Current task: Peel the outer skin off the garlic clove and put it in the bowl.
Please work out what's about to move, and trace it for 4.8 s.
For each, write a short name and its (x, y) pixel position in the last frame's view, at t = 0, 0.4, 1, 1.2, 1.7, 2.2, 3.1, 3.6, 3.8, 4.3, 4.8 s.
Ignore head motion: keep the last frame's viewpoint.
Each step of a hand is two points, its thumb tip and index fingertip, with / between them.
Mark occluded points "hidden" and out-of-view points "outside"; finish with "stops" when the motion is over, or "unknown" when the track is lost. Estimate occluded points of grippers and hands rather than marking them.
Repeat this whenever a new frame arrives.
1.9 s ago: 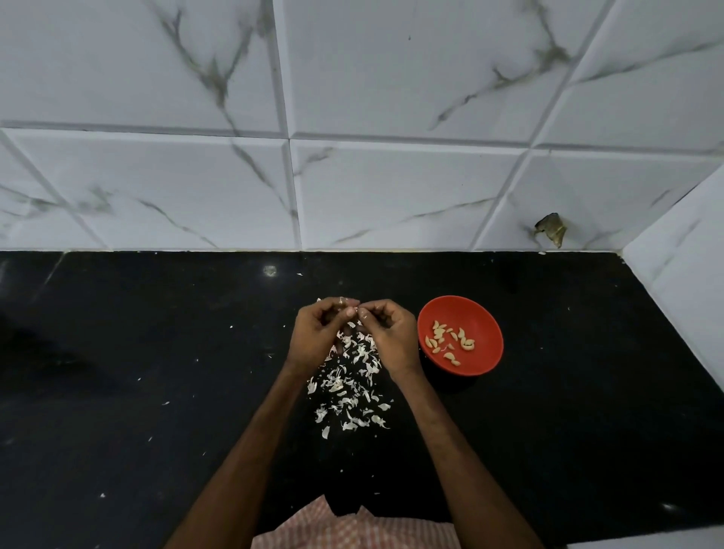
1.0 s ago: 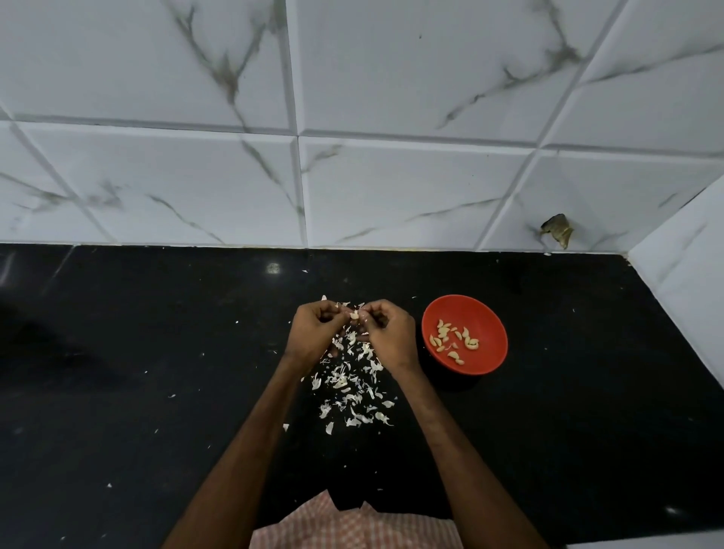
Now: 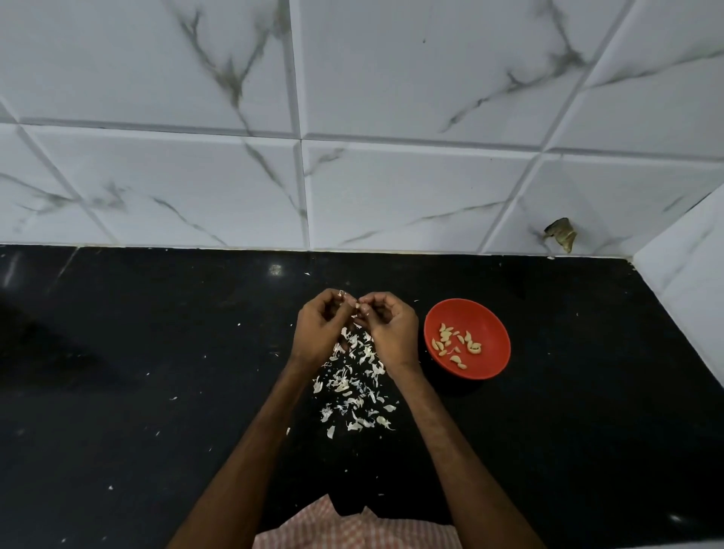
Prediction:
small garlic clove: (356, 306) (355, 306) (356, 311) (349, 307) (350, 310) (350, 310) (335, 300) (338, 301) (341, 306) (349, 305) (344, 293)
left hand: (350, 302)/(352, 304) (349, 303)/(353, 305) (351, 307)/(355, 317) (344, 307)/(347, 318) (348, 312)/(349, 325) (347, 313)/(345, 322) (332, 299)/(335, 310) (336, 299)/(337, 310) (340, 304)/(339, 317) (344, 306)/(343, 317) (342, 299)/(350, 303)
right hand: (362, 310)/(360, 303) (361, 311)/(359, 304) (365, 314)/(362, 308) (360, 307)/(357, 299) (353, 314)/(353, 314) (353, 315)/(359, 320) (357, 319)/(358, 319) (359, 304)/(350, 298) (351, 307)/(351, 307) (353, 308)/(357, 320) (347, 296)/(345, 300)

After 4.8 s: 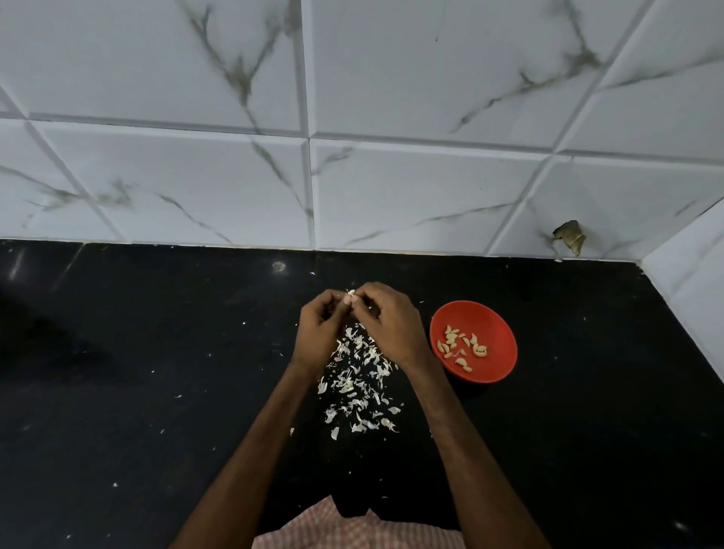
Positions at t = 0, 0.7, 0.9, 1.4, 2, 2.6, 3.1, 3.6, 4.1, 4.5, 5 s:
left hand: (348, 300)/(357, 305) (345, 293)/(358, 304) (345, 291)/(357, 302) (345, 292)/(355, 291) (349, 290)/(355, 303) (350, 296)/(357, 307) (352, 293)/(357, 289) (351, 294)/(354, 291) (350, 296)/(356, 294) (352, 296)/(356, 293) (355, 303)/(359, 298)
right hand: (354, 297)/(352, 301) (353, 306)/(353, 301) (357, 307)/(357, 305) (369, 303)/(376, 299) (362, 293)/(363, 289) (361, 294)/(361, 294) (366, 289)/(366, 288) (361, 291)/(365, 288) (367, 286)/(366, 281) (363, 298)/(366, 295) (370, 285)/(376, 284)

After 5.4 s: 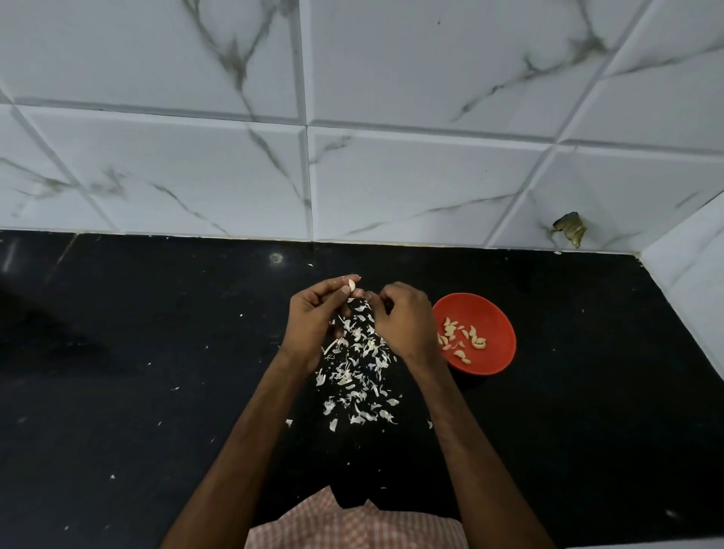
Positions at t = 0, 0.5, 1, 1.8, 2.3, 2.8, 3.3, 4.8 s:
small garlic clove: (351, 285) (350, 282) (356, 288) (349, 283) (348, 279) (335, 274) (346, 277) (344, 276)
left hand: (348, 290)/(356, 279) (343, 291)/(347, 280) (353, 293)/(355, 284) (340, 285)/(349, 278) (344, 287)/(345, 277) (330, 280)/(333, 275) (344, 283)/(346, 279) (344, 276)/(345, 283)
right hand: (369, 294)/(379, 306) (360, 284)/(360, 279) (360, 290)/(359, 285) (355, 278)/(357, 278) (359, 279)/(356, 281) (351, 286)/(357, 276) (348, 285)/(354, 281) (345, 285)/(352, 283)

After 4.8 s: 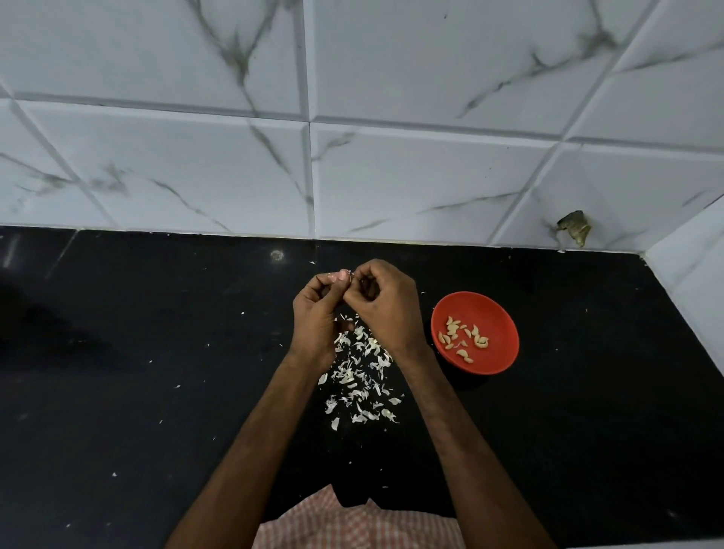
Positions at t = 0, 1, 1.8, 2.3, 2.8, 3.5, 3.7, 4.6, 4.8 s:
small garlic clove: (347, 275) (348, 281) (339, 273) (328, 272) (339, 277) stops
left hand: (347, 275)/(348, 282) (341, 286)/(348, 278) (332, 276)/(342, 274) (319, 272)/(329, 278) (330, 275)/(333, 286) (338, 280)/(339, 287) (335, 279)/(341, 286) (337, 286)/(336, 272) (340, 285)/(339, 272)
right hand: (348, 284)/(355, 282) (350, 289)/(355, 288) (356, 283)/(352, 283) (359, 330)/(353, 312) (344, 279)/(343, 280) (344, 286)/(347, 291) (347, 286)/(348, 288) (359, 275)/(356, 276) (346, 281)/(348, 280)

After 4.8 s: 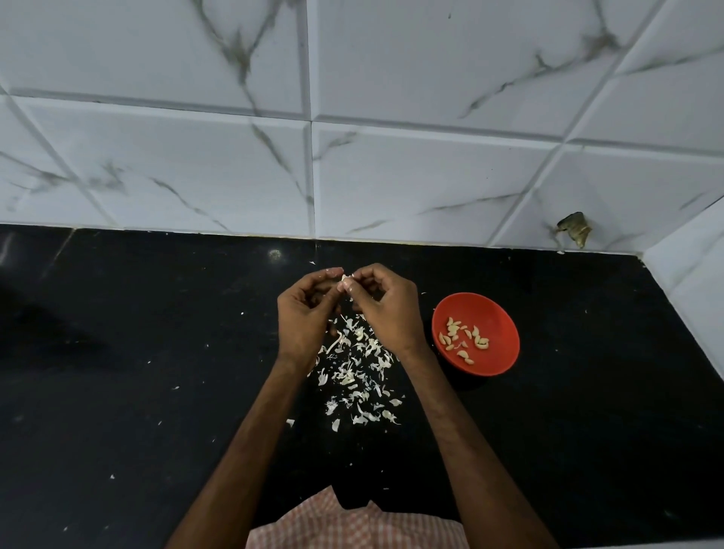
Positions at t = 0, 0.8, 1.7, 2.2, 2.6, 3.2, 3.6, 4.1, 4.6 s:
small garlic clove: (345, 280) hidden (483, 345) hidden hidden hidden hidden hidden hidden
pile of garlic skins: (358, 372) (358, 372) (358, 372) (358, 372) (358, 372) (358, 372) (362, 346) (366, 355) (355, 368)
left hand: (343, 286)/(341, 273) (347, 302)/(344, 298) (413, 339)/(415, 332) (344, 355)/(346, 354) (351, 388)/(350, 370) (332, 379)/(340, 361) (349, 366)/(346, 350) (354, 350)/(344, 370) (340, 296)/(346, 287)
right hand: (348, 282)/(351, 282) (372, 342)/(364, 332) (506, 328)/(469, 318) (477, 307)/(465, 301) (382, 353)/(356, 327) (373, 341)/(379, 341) (364, 368)/(356, 363) (397, 326)/(394, 321) (413, 354)/(405, 347)

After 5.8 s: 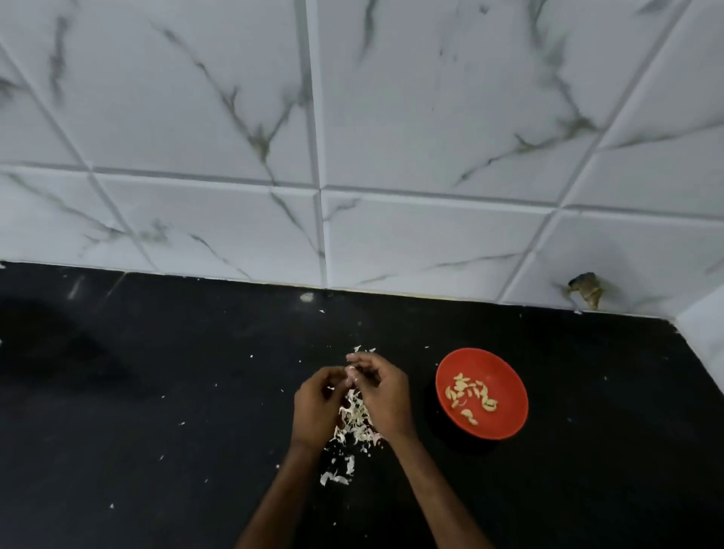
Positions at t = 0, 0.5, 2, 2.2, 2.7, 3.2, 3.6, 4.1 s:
garlic clove with white skin: (348, 374) (336, 351) (341, 342) (340, 342) (336, 342) (341, 347) stops
left hand: (349, 378)/(353, 374) (330, 361)/(332, 356) (332, 348)/(340, 340) (330, 344)/(339, 340) (324, 343)/(332, 340) (332, 348)/(338, 348) stops
right hand: (352, 372)/(347, 359) (350, 357)/(339, 349) (340, 345)/(339, 348) stops

